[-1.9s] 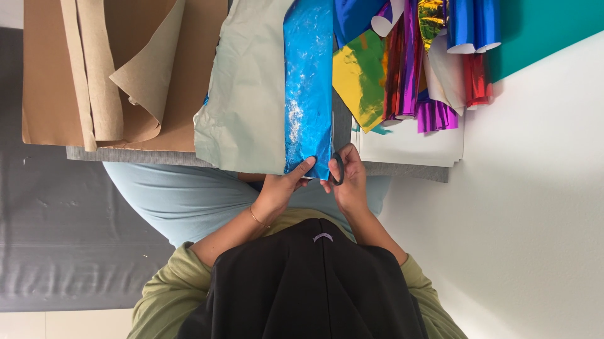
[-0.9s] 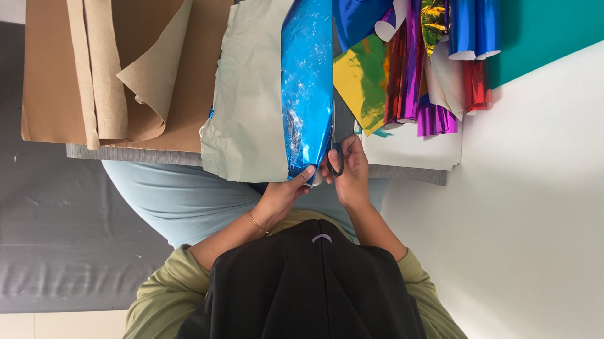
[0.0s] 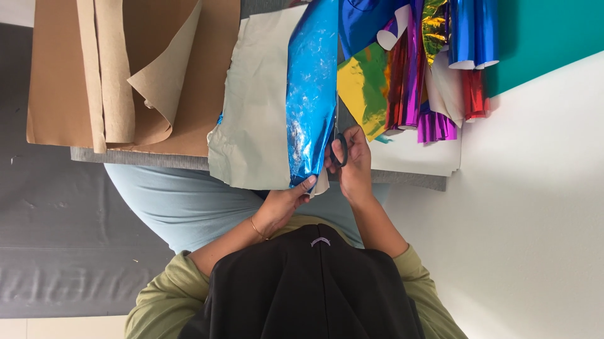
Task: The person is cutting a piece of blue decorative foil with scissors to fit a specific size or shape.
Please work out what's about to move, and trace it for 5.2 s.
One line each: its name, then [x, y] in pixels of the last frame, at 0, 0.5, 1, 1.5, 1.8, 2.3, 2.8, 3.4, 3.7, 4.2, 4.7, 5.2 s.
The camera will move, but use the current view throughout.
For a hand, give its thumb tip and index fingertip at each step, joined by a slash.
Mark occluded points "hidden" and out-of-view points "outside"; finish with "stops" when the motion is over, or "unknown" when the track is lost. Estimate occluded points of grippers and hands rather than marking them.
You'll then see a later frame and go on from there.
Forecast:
shiny blue foil strip: [311, 96] [316, 101] [321, 96] [327, 110] [328, 109] stops
black-handled scissors: [337, 136] [340, 129] [340, 133] [340, 117] [340, 114] [336, 109] [337, 100] [340, 90] [342, 85] [344, 79] [346, 72] [351, 62]
large pale-backed foil sheet: [255, 102] [259, 108] [275, 89] [307, 79] [333, 78] stops
left hand: [315, 176]/[311, 171] [316, 180]/[313, 176] [308, 233]/[297, 228] [339, 106]/[349, 76] [339, 105]/[351, 78] [338, 105]/[346, 76] [338, 102]/[345, 75] stops
right hand: [336, 139]/[345, 141] [339, 131]/[345, 134] [337, 140]/[353, 136] [357, 121]/[350, 129] [359, 117]/[350, 124] [352, 110]/[346, 117] [354, 100]/[348, 109] [354, 90]/[350, 99] [356, 85]/[353, 95] [358, 76]/[357, 88] [359, 68]/[359, 81] [362, 56]/[363, 67]

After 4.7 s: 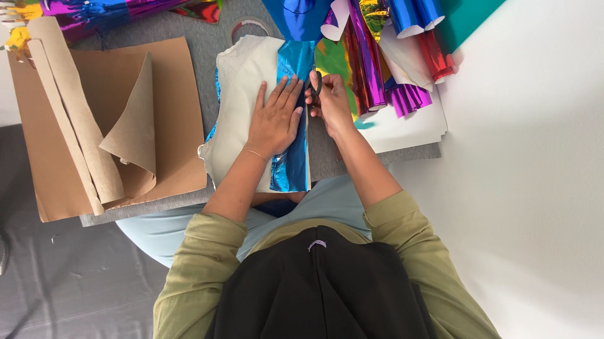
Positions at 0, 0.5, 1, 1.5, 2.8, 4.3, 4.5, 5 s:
shiny blue foil strip: [293, 115] [295, 114] [288, 98] [274, 71] [262, 27] [265, 21] [264, 19] [243, 34]
black-handled scissors: [314, 73] [315, 62] [333, 67] [326, 64] stops
left hand: [301, 109]/[301, 83] [301, 107]/[302, 83] [287, 98]/[257, 60] [248, 57]/[235, 30] [227, 22]/[233, 35] [234, 15]/[230, 26] [227, 8]/[227, 19] [227, 24]/[239, 32]
right hand: [314, 71]/[320, 82] [312, 59]/[319, 68] [339, 79]/[346, 56] [292, 37]/[292, 27] [290, 21]/[294, 14] outside/[303, 10] outside/[302, 9] [246, 60]/[245, 60]

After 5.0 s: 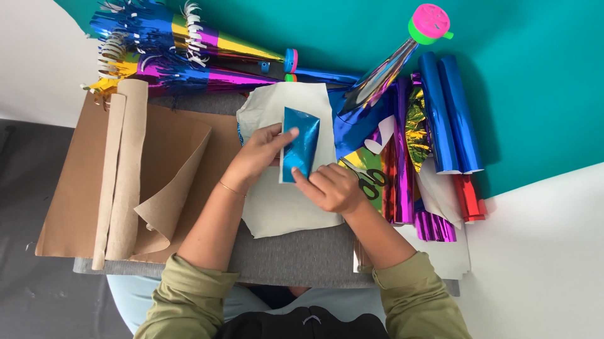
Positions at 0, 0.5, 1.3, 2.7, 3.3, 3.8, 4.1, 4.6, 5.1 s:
shiny blue foil strip: [300, 145] [313, 160] [301, 182] [291, 141] [286, 135] [281, 130] [276, 128] [272, 130] [279, 131]
left hand: [290, 132]/[296, 134] [304, 153]/[317, 140] [310, 155]/[309, 158] [275, 115]/[276, 118] [269, 109]/[268, 112] [259, 106]/[260, 108] [251, 107]/[256, 109] [248, 104]/[254, 106] [259, 105]/[263, 110]
right hand: [296, 173]/[295, 171] [352, 131]/[339, 127] [320, 146]/[321, 140] [304, 173]/[309, 168] [301, 174]/[307, 159] [303, 168]/[309, 171] [301, 165]/[304, 165] [347, 150]/[323, 155] [306, 169]/[305, 157]

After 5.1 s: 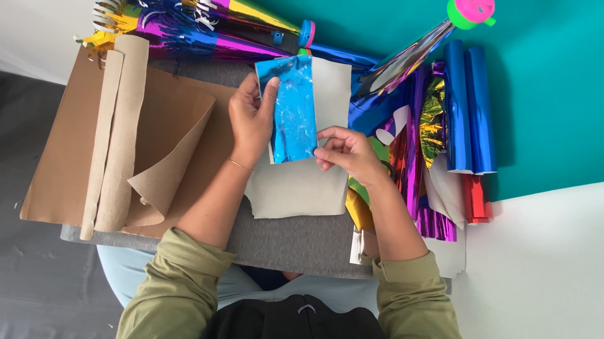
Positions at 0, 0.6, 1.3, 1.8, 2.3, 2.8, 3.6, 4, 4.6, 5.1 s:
shiny blue foil strip: [291, 109] [307, 172] [306, 167] [331, 132] [322, 108] [300, 114] [305, 152] [293, 160] [285, 148] [278, 150]
black-handled scissors: [381, 170] [381, 170] [381, 170] [381, 170] [381, 170] [381, 170] [381, 170] [373, 171] [363, 157] [351, 165]
left hand: [271, 79]/[275, 86] [321, 142]/[322, 147] [317, 137]/[318, 141] [305, 136]/[305, 141] [284, 90]/[283, 92] [301, 111]/[302, 109] [318, 152]/[318, 144] [311, 141]/[315, 134] [299, 128]/[299, 124] [301, 123]/[291, 127]
right hand: [315, 152]/[315, 140] [330, 136]/[332, 136] [338, 130]/[337, 134] [373, 111]/[369, 117] [362, 119]/[366, 117] [332, 136]/[322, 140] [329, 144]/[335, 135] [383, 190]/[385, 175] [370, 167]/[368, 132] [380, 167]/[342, 164]

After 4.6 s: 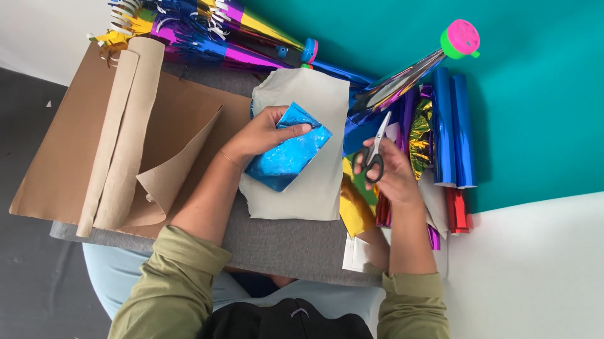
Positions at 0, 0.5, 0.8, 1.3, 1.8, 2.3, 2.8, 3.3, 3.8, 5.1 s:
shiny blue foil strip: [290, 149] [284, 150] [285, 150] [284, 156] [282, 157] [283, 162] [286, 170] [287, 171] [284, 166] [321, 146]
black-handled scissors: [375, 153] [360, 163] [362, 161] [355, 162] [345, 166] [343, 168] [342, 168] [342, 168] [358, 175] [408, 155]
left hand: [306, 131]/[305, 127] [307, 126]/[297, 129] [306, 127]/[296, 131] [311, 143]/[302, 137] [310, 144]/[300, 139] [310, 150]/[302, 144] [313, 160]/[304, 153] [314, 162]/[305, 156] [310, 152]/[300, 150] [356, 154]/[345, 177]
right hand: [368, 173]/[366, 141] [376, 174]/[340, 170] [378, 171]/[340, 166] [367, 172]/[336, 167] [352, 178]/[335, 168] [345, 183]/[334, 169] [346, 183]/[336, 172] [341, 183]/[340, 177] [364, 195]/[341, 173] [358, 165]/[376, 158]

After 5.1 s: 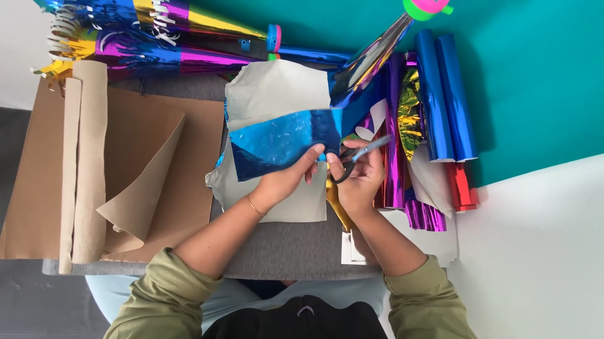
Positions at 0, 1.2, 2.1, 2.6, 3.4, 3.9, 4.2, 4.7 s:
shiny blue foil strip: [285, 142] [253, 124] [266, 128] [270, 130] [250, 123] [253, 126] [253, 127] [260, 128]
black-handled scissors: [357, 154] [319, 163] [322, 155] [327, 155] [322, 162] [315, 163] [316, 162] [318, 159]
left hand: [324, 146]/[318, 172] [294, 120]/[296, 135] [305, 131]/[306, 143] [309, 131]/[309, 146] [291, 120]/[293, 134] [292, 119]/[295, 130] [292, 121]/[296, 130] [299, 124]/[300, 134]
right hand: [331, 155]/[349, 144] [307, 171]/[318, 154] [311, 165]/[323, 149] [313, 165]/[327, 151] [311, 171]/[320, 153] stops

